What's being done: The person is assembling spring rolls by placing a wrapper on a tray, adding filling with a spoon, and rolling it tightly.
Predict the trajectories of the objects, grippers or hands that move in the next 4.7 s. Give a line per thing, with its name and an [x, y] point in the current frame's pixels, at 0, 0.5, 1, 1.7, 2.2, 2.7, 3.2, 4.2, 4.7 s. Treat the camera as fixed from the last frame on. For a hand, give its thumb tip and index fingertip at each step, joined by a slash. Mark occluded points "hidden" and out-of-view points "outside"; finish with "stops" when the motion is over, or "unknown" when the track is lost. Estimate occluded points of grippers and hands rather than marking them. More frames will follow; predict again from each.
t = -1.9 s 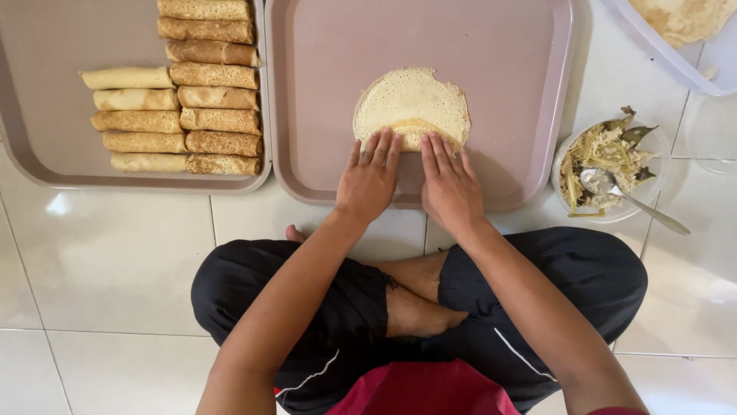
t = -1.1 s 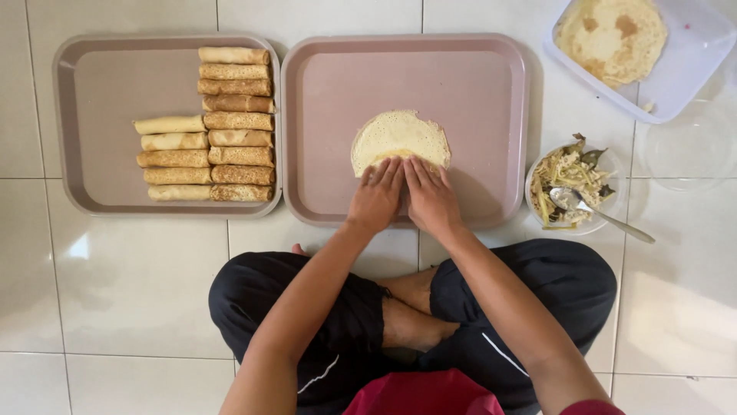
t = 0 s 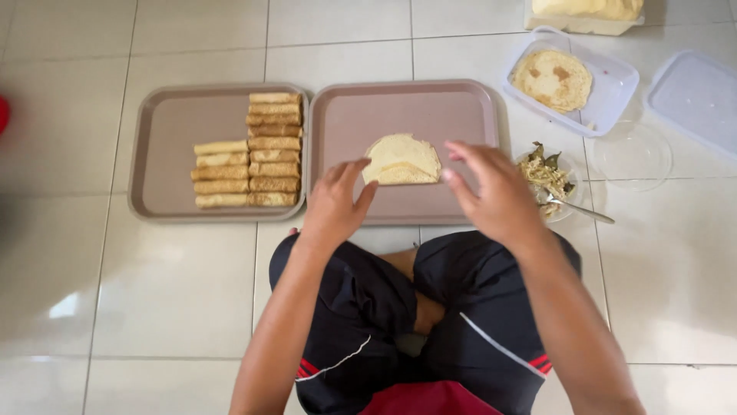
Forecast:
left hand: [374, 184]/[370, 160] [394, 223]/[387, 193] [399, 215]/[396, 187] [396, 207]/[395, 180] [386, 189]/[376, 171] [367, 186]/[367, 193] [373, 188]/[368, 193] [377, 188]/[367, 187] [373, 186]/[370, 180]
right hand: [448, 173]/[446, 146] [412, 214]/[414, 187] [403, 207]/[404, 185] [402, 200]/[400, 176] [414, 183]/[421, 171] [434, 179]/[442, 184] [425, 183]/[434, 184] [419, 187]/[431, 182] [422, 183]/[427, 173]

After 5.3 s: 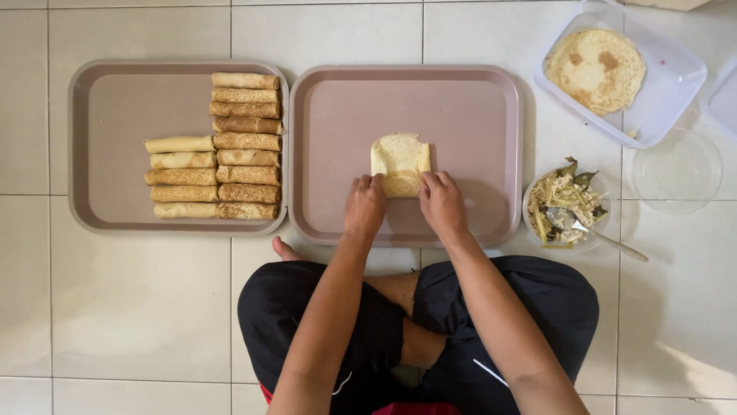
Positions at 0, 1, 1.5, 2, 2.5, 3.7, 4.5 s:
left hand: [377, 188]/[379, 178] [376, 195]/[380, 174] [376, 190]/[381, 174] [378, 189]/[382, 166] [381, 188]/[372, 160] [381, 190]/[382, 184] [381, 196]/[387, 188]

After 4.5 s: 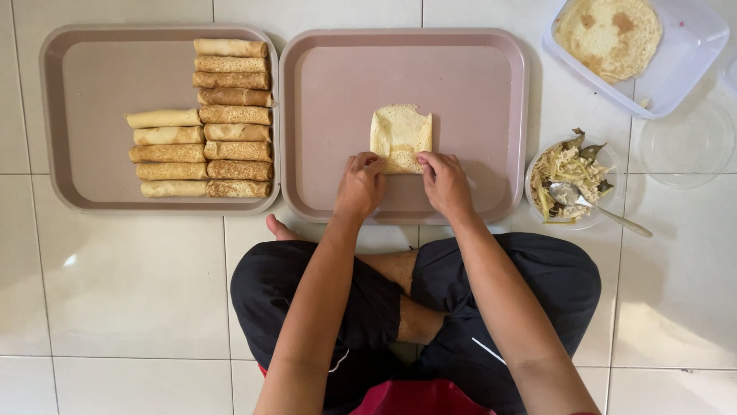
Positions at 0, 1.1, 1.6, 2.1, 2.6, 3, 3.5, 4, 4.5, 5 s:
left hand: [378, 176]/[384, 166] [374, 164]/[366, 144] [375, 166]/[370, 141] [380, 168]/[376, 136] [383, 174]/[376, 135] [382, 173]/[376, 134] [383, 175]/[381, 141] [386, 175]/[379, 171] [375, 181]/[378, 177] [381, 174]/[380, 167]
right hand: [424, 169]/[415, 158] [423, 169]/[418, 151] [421, 168]/[418, 147] [418, 172]/[416, 147] [413, 169]/[412, 144] [412, 169]/[411, 144] [408, 171]/[409, 142] [410, 177]/[408, 155] [424, 182]/[419, 171] [416, 173]/[413, 166]

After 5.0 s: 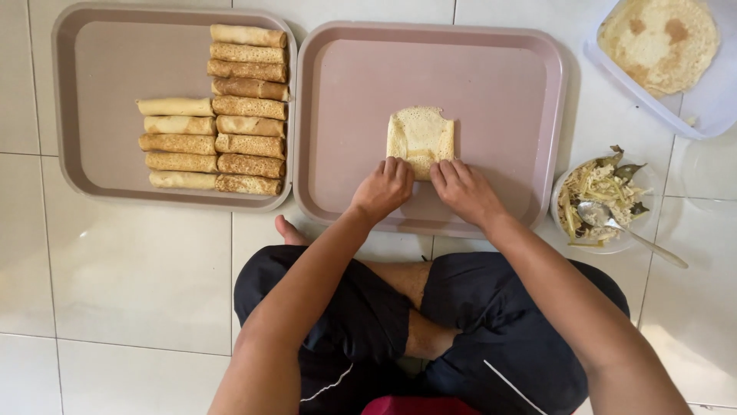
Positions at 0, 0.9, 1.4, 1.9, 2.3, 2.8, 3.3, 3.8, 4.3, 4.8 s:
left hand: [401, 171]/[401, 164] [388, 167]/[394, 165] [388, 157]/[403, 143] [389, 155]/[391, 155] [386, 154]/[390, 153] [388, 151]/[390, 146] [388, 133]/[393, 131] [399, 141]/[406, 135] [408, 160]/[424, 133] [414, 163]/[424, 130]
right hand: [439, 173]/[437, 165] [447, 167]/[438, 160] [448, 159]/[440, 143] [448, 163]/[445, 154] [449, 164]/[446, 151] [452, 158]/[446, 144] [455, 144]/[452, 134] [456, 143]/[451, 136] [458, 141]/[449, 131] [434, 168]/[430, 133]

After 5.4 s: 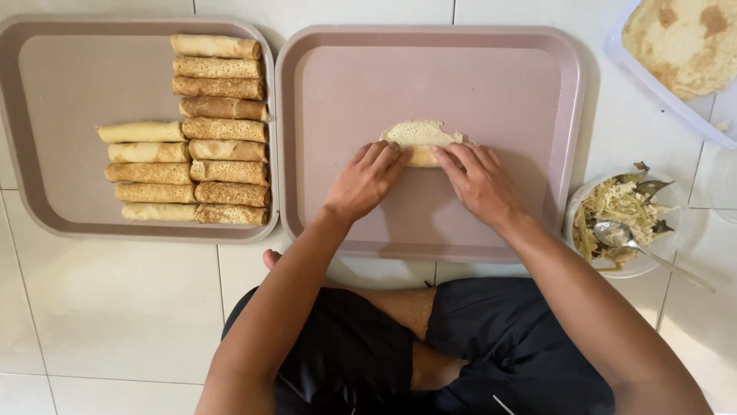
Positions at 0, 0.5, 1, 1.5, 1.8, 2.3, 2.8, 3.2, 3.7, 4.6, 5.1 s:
pale yellow filled spring roll wrapper: [421, 148] [419, 148] [423, 139] [428, 134] [421, 137] [421, 132] [426, 133] [428, 133] [425, 156] [423, 148] [428, 150]
left hand: [398, 161]/[411, 148] [389, 158]/[400, 152] [392, 145]/[401, 137] [395, 142]/[406, 131] [399, 154]/[409, 132] [407, 160]/[418, 127] [402, 137]/[417, 117] [405, 128]/[412, 121] [387, 169]/[405, 159] [394, 173]/[406, 133] [399, 160]/[412, 136]
right hand: [449, 169]/[430, 149] [449, 163]/[442, 149] [456, 148]/[449, 135] [457, 138]/[451, 129] [425, 158]/[427, 132] [420, 160]/[422, 123] [446, 143]/[434, 120] [451, 137]/[441, 123] [461, 171]/[446, 160] [436, 179]/[442, 140] [447, 167]/[443, 138]

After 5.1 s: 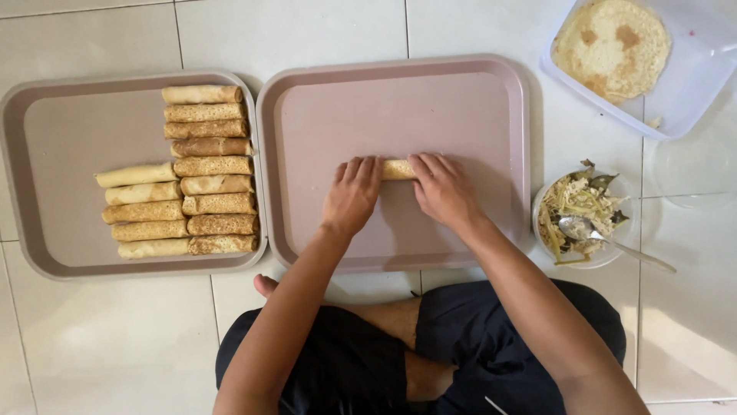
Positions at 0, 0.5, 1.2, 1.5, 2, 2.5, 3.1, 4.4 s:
pale yellow filled spring roll wrapper: [396, 169] [399, 177] [250, 176] [164, 164] [164, 165] [166, 166] [170, 168] [142, 165]
left hand: [372, 181]/[381, 158] [373, 172]/[376, 162] [227, 196]/[236, 171] [134, 173]/[144, 158] [134, 167]/[145, 162] [137, 155]/[133, 148] [142, 178]/[150, 157] [159, 182]/[152, 154]
right hand: [416, 183]/[408, 158] [417, 186]/[412, 165] [267, 183]/[263, 166] [180, 170]/[179, 157] [184, 165]/[185, 153] [184, 163]/[189, 148] [193, 169]/[189, 156] [243, 143]/[233, 127]

